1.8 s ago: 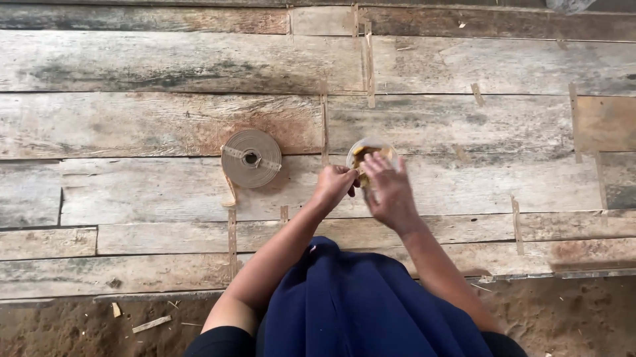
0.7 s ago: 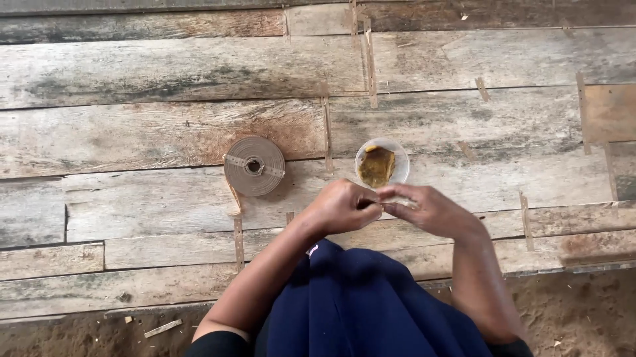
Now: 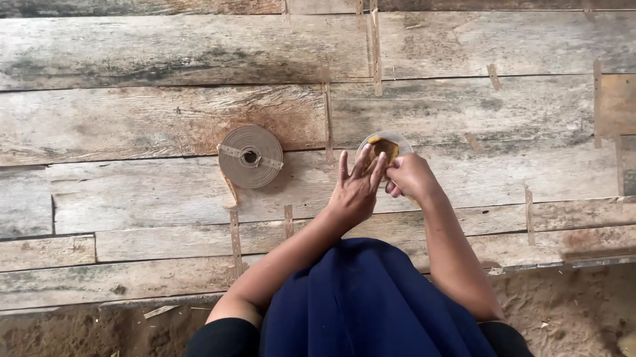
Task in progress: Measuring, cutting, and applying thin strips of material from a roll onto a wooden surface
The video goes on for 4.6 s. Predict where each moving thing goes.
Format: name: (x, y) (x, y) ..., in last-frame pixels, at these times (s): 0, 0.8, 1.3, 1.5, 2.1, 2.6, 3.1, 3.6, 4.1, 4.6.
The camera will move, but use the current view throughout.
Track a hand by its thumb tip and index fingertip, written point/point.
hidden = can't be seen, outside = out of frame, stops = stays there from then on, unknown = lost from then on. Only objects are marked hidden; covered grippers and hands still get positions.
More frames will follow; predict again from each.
short strip of perforated tape: (386, 167) (386, 244) (235, 334) outside (22, 315) (31, 288) (53, 268) (41, 283) (45, 275) (68, 267)
left hand: (365, 195)/(380, 154) (390, 204)/(393, 194) (299, 252)/(302, 249) (263, 257)/(261, 247) (135, 243)/(140, 222) (147, 236)/(148, 218) (112, 228)/(113, 207) (130, 227)/(146, 207) (147, 225)/(167, 209) (171, 221)/(171, 206)
right hand: (386, 174)/(387, 182) (397, 203)/(397, 213) (306, 258)/(302, 232) (268, 261)/(264, 233) (172, 234)/(179, 232) (161, 226)/(168, 227) (156, 220)/(160, 225) (164, 221)/(172, 222) (155, 256)/(161, 259) (169, 255)/(174, 262)

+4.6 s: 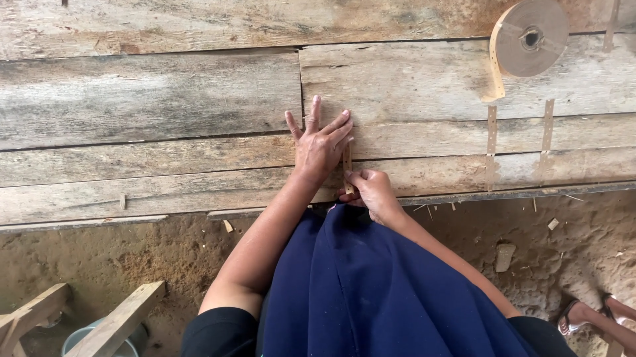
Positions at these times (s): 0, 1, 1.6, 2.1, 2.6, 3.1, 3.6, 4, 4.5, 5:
short strip of perforated tape: (348, 164) (349, 164) (348, 153) (283, 171) stops
small torn piece of tape: hidden hidden (344, 183) (377, 114) (383, 82) (368, 141) (387, 136) (398, 137) (416, 59) outside
left hand: (352, 137)/(352, 120) (352, 174)/(352, 122) (347, 171)/(351, 120) (356, 175)/(342, 112) (357, 173)/(342, 111) (355, 160)/(340, 109) (387, 149)/(381, 126) (397, 132)/(392, 126) (379, 43)/(382, 1) (362, 28)/outside
right hand: (348, 172)/(349, 180) (347, 178)/(351, 185) (342, 169)/(340, 175) (349, 132)/(377, 116) (340, 105)/(385, 78) (341, 173)/(369, 139) (385, 148)/(386, 144) (398, 141)/(410, 114) (414, 62)/(414, 65) (395, 4)/(397, 11)

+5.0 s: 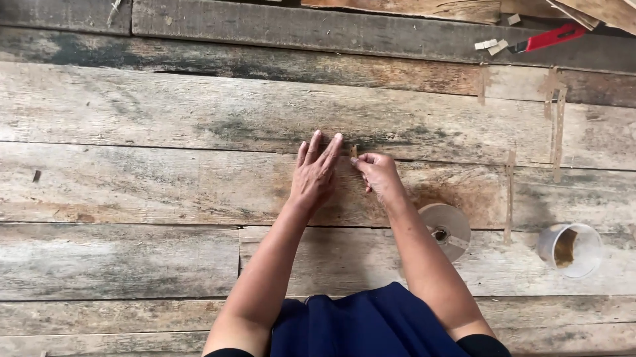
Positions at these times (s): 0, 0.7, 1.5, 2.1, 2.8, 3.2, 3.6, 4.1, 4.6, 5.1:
roll of brown paper tape: (442, 233) (442, 233) (442, 233) (430, 231) (429, 242) (412, 333) outside outside outside outside
small torn piece of tape: (354, 153) (352, 157) (350, 164) (348, 170) stops
long strip of perforated tape: hidden hidden hidden hidden hidden hidden hidden hidden (430, 344) outside
left hand: (332, 172)/(341, 136) (328, 178)/(343, 141) (335, 172)/(330, 133) (354, 213)/(370, 193) (385, 290)/(384, 262) (399, 316)/(396, 295) outside/(393, 333) outside/(325, 326) outside/(315, 321) outside/(329, 320)
right hand: (355, 159)/(357, 163) (365, 176)/(366, 182) (339, 103)/(348, 79) (429, 222)/(441, 196) (426, 229)/(441, 200) (394, 287)/(405, 266) (418, 351)/(419, 348) (481, 290)/(468, 282) (476, 308)/(497, 296) (405, 353)/(403, 355)

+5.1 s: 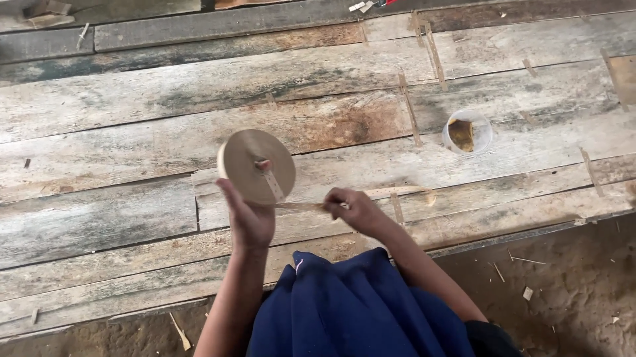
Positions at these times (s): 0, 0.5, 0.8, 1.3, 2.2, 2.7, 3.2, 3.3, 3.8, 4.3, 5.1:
roll of brown paper tape: (257, 168) (170, 186) (259, 177) (223, 179) (228, 174) (190, 173) (270, 169) (270, 166) (268, 145) (208, 117) (202, 117)
clear plastic cup with yellow sponge: (467, 133) (467, 133) (467, 133) (467, 133) (467, 133) (467, 133) (467, 133) (467, 133) (467, 133) (445, 126) (310, 154)
long strip of perforated tape: (383, 193) (436, 209) (440, 218) (428, 224) (430, 235) (443, 235) (418, 204) (414, 196) (400, 169) (404, 174) (385, 170)
left hand: (211, 182)/(236, 152) (117, 214)/(132, 165) (207, 187)/(243, 149) (168, 197)/(207, 158) (178, 190)/(214, 154) (143, 201)/(163, 165) (230, 175)/(259, 152) (237, 175)/(263, 154) (244, 150)/(271, 145) (238, 131)/(213, 115) (288, 146)/(281, 124)
right hand: (324, 208)/(325, 212) (498, 206)/(515, 171) (354, 188)/(357, 170) (415, 186)/(410, 181) (348, 208)/(339, 200) (491, 216)/(493, 186) (308, 205)/(314, 173) (309, 202)/(313, 184) (313, 193)/(317, 201) (442, 132)/(458, 132) (331, 166)/(344, 158)

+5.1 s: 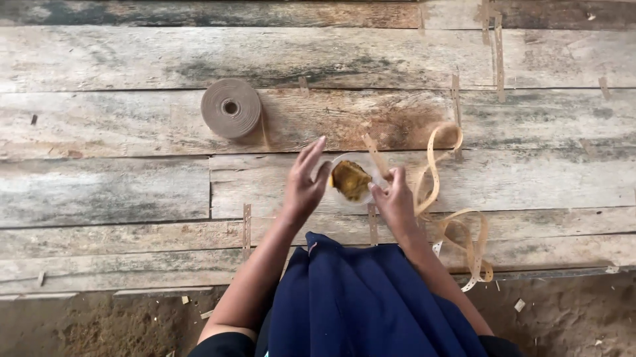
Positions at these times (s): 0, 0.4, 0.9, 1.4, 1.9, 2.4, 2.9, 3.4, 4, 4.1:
clear plastic cup with yellow sponge: (356, 178) (431, 159) stops
long strip of perforated tape: (442, 213) (421, 156) (398, 184) (407, 244) (355, 245) outside (315, 284) (320, 219) (350, 208) (354, 209)
left hand: (331, 164)/(327, 138) (383, 210)/(391, 201) (336, 229)/(339, 243) (337, 209)/(339, 222) (306, 219)/(312, 245) outside (300, 301)/(315, 282) (236, 179)/(245, 170) (274, 176)/(276, 175) (272, 166)/(272, 163)
right hand: (371, 184)/(388, 175) (414, 167)/(411, 154) (471, 156)/(468, 137) (361, 225)/(339, 196) (364, 220)/(345, 194) (381, 226)/(363, 196) (290, 243)/(282, 213) (291, 270)/(289, 258) (287, 233)/(287, 233) (286, 228)/(287, 230)

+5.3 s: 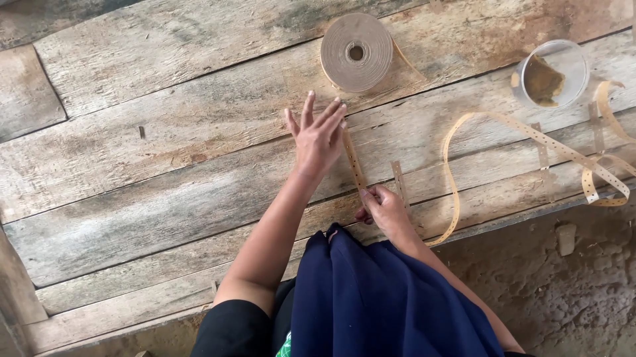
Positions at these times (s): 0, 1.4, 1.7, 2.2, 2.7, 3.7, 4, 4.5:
long strip of perforated tape: (446, 159) (450, 162) (451, 161) (451, 162) (453, 161) (454, 161) (460, 152) (462, 133)
left hand: (344, 120)/(346, 107) (351, 143)/(347, 110) (356, 153)/(354, 131) (361, 164)/(356, 138) (368, 190)/(360, 152) (370, 205)/(360, 153) (352, 203)/(359, 154) (346, 159)/(326, 117)
right hand: (362, 194)/(361, 203) (362, 203)/(361, 216) (362, 201)/(361, 214) (363, 204)/(361, 218) (361, 201)/(361, 213) (368, 209)/(371, 217) (350, 200)/(355, 206) (341, 135)/(369, 115)

